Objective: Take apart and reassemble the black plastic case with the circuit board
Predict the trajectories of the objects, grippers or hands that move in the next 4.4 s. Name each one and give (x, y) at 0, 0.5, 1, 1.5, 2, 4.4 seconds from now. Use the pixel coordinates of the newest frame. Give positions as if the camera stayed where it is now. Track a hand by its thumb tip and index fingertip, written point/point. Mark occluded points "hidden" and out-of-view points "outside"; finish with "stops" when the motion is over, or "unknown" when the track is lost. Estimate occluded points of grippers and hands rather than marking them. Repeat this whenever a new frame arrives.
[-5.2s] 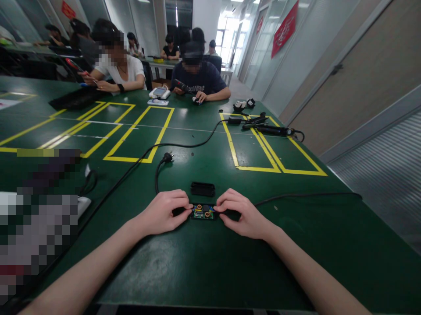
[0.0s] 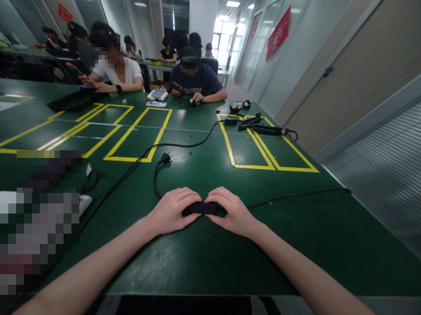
black plastic case cover: (204, 207) (203, 207) (208, 201) (205, 199) (202, 201) (306, 170)
black plastic case base: (204, 213) (204, 213) (207, 209) (205, 206) (203, 207) (297, 177)
left hand: (199, 211)/(202, 205) (199, 215)/(203, 199) (194, 205)/(209, 195) (201, 205)/(199, 197) (201, 207)/(201, 198) (195, 206)/(203, 200)
right hand: (207, 211)/(204, 205) (207, 213)/(204, 209) (210, 205)/(209, 197) (209, 208)/(207, 197) (207, 212)/(201, 199) (313, 175)/(312, 177)

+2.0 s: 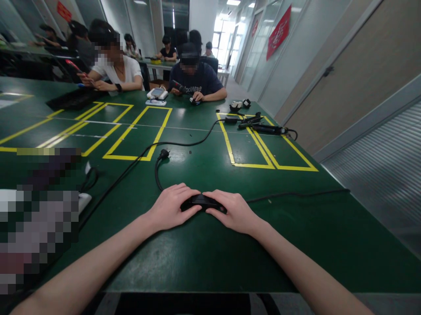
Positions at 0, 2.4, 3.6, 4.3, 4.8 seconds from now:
black plastic case cover: (201, 199) (305, 170) (302, 169) (301, 170) (294, 168)
black plastic case base: (203, 206) (296, 176) (290, 172) (288, 171) (281, 173)
circuit board with attached power cord: hidden (299, 173) (295, 170) (295, 170) (289, 170)
left hand: (200, 206)/(200, 197) (194, 205)/(202, 199) (195, 206)/(201, 202) (195, 206)/(200, 206) (196, 206)/(200, 207)
right hand: (206, 211)/(201, 198) (312, 175)/(311, 177) (291, 174)/(296, 176) (291, 174)/(295, 169) unknown

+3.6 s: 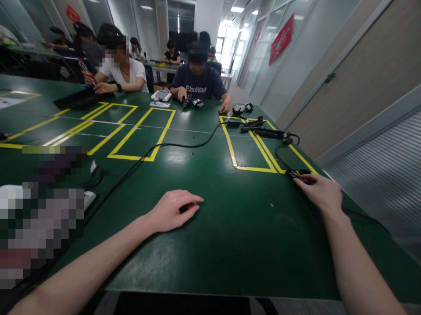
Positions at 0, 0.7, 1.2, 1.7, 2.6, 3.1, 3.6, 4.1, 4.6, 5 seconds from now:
black plastic case cover: (305, 173) (304, 175) (297, 173) (291, 171) (203, 206) (205, 201) (202, 196) (197, 193) stops
black plastic case base: (293, 176) (291, 176) (284, 177) (278, 178) (200, 234) stops
circuit board with attached power cord: (297, 174) (298, 175) (292, 175) (287, 174) (203, 220) (204, 218) (203, 216) (200, 214) (200, 209) (200, 207)
left hand: (198, 207)/(204, 203) (198, 207)/(203, 207) (198, 207)/(203, 209) (198, 207)/(202, 209) (201, 238)/(200, 213) (201, 233)/(202, 203) (196, 221)/(200, 205) (195, 222)/(203, 206) (199, 217)/(203, 202) (184, 207)/(181, 209)

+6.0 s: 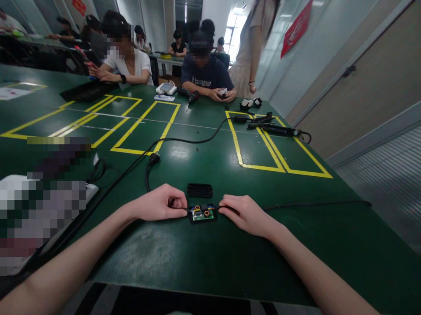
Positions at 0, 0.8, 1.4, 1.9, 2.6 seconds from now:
black plastic case base: (203, 220) (203, 211) stops
left hand: (190, 216)/(182, 217) (187, 206)/(188, 206) (190, 203)/(186, 191) (191, 201)/(196, 197) (190, 202)/(189, 194)
right hand: (217, 209)/(220, 214) (218, 207)/(216, 208) (217, 202)/(219, 208) (216, 195)/(208, 194) (217, 194)/(210, 189)

